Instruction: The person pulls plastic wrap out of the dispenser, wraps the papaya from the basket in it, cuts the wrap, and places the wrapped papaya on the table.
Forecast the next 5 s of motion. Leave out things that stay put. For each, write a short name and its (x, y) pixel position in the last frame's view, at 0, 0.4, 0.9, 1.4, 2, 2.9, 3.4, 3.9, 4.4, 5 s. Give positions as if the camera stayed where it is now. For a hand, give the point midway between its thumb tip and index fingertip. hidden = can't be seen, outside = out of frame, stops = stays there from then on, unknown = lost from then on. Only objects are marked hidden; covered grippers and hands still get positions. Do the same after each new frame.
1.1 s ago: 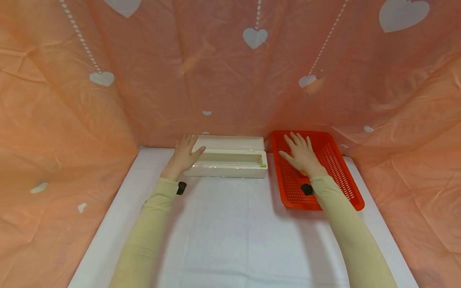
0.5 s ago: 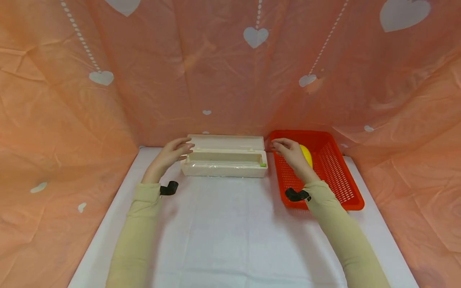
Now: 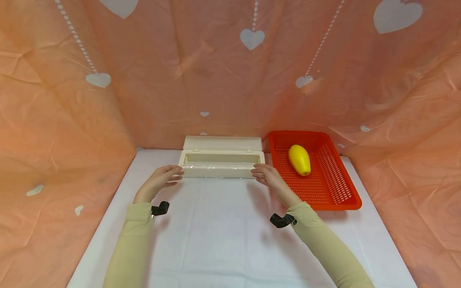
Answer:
clear plastic wrap sheet: (221, 170) (221, 170) (221, 170) (221, 170) (221, 171) (219, 166) (220, 158) (220, 154) (220, 152) (221, 149)
left hand: (178, 169) (177, 177) (180, 175) (182, 173) (184, 173) (181, 161) (179, 151) (178, 141) (179, 138) (178, 135)
right hand: (253, 166) (254, 178) (259, 176) (255, 174) (251, 175) (252, 163) (254, 152) (255, 145) (256, 141) (257, 138)

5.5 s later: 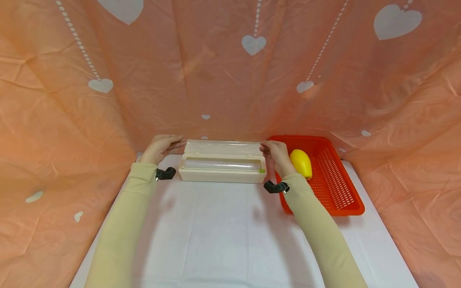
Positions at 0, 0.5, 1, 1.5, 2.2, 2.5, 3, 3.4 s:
clear plastic wrap sheet: (222, 151) (222, 150) (222, 147) (223, 145) (222, 142) (222, 140) (223, 138) (223, 136)
left hand: (180, 137) (178, 134) (178, 130) (178, 125) (177, 119) (175, 118) (176, 113) (174, 110)
right hand: (259, 143) (258, 139) (258, 135) (260, 131) (261, 126) (261, 124) (263, 120) (264, 116)

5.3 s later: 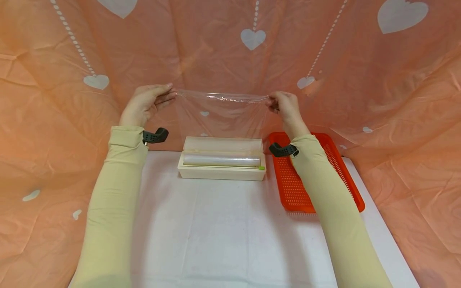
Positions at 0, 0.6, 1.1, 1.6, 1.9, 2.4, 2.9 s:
clear plastic wrap sheet: (223, 124) (222, 127) (221, 125) (221, 123) (221, 123) (219, 132) (215, 165)
left hand: (170, 85) (169, 92) (167, 87) (166, 81) (166, 83) (157, 103) (151, 162)
right hand: (267, 95) (265, 99) (265, 94) (265, 90) (265, 91) (262, 108) (258, 169)

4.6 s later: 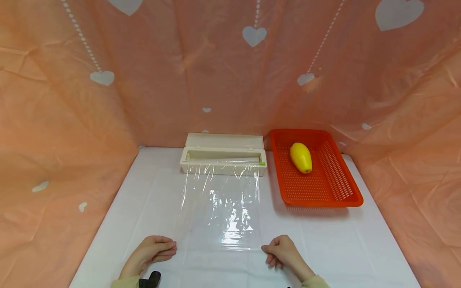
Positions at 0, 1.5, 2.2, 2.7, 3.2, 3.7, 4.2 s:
yellow papaya: (301, 158) (301, 158) (301, 158) (301, 158) (296, 158) (298, 158) (304, 149)
right hand: (261, 253) (322, 141) (317, 143) (311, 146) (299, 155) (302, 156) (308, 145)

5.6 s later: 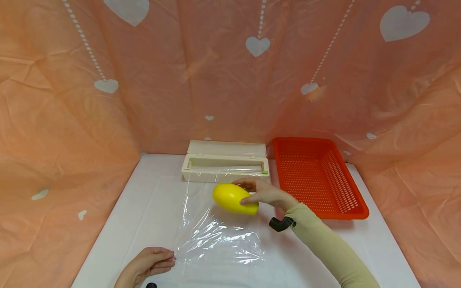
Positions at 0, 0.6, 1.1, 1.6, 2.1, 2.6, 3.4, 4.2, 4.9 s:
yellow papaya: (235, 198) (223, 221) (222, 227) (222, 229) stops
right hand: (233, 193) (222, 216) (220, 222) (219, 224) (219, 223) (222, 220) (262, 226) (258, 251) (258, 258)

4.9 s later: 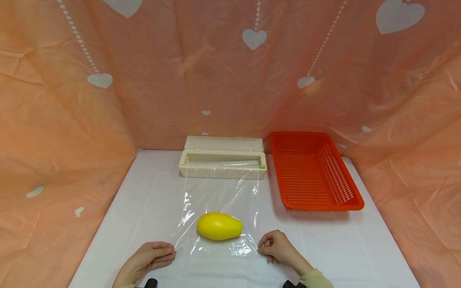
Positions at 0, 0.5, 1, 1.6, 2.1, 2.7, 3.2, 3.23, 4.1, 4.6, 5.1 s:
yellow papaya: (219, 226) (219, 226) (219, 226) (219, 226) (222, 224) (222, 213) (223, 210) (223, 210) (223, 210) (224, 204) (224, 203)
clear plastic wrap sheet: (220, 210) (219, 210) (220, 210) (219, 209) (221, 206) (221, 200) (221, 198) (221, 198) (222, 194) (222, 191) (222, 190)
left hand: (170, 252) (170, 251) (170, 251) (170, 248) (167, 239) (175, 225) (174, 230) (174, 230) (179, 206) (182, 199) (185, 202)
right hand: (256, 251) (254, 243) (254, 231) (254, 251) (259, 231) (258, 231) (259, 224) (259, 223) (257, 207) (256, 202) (253, 201)

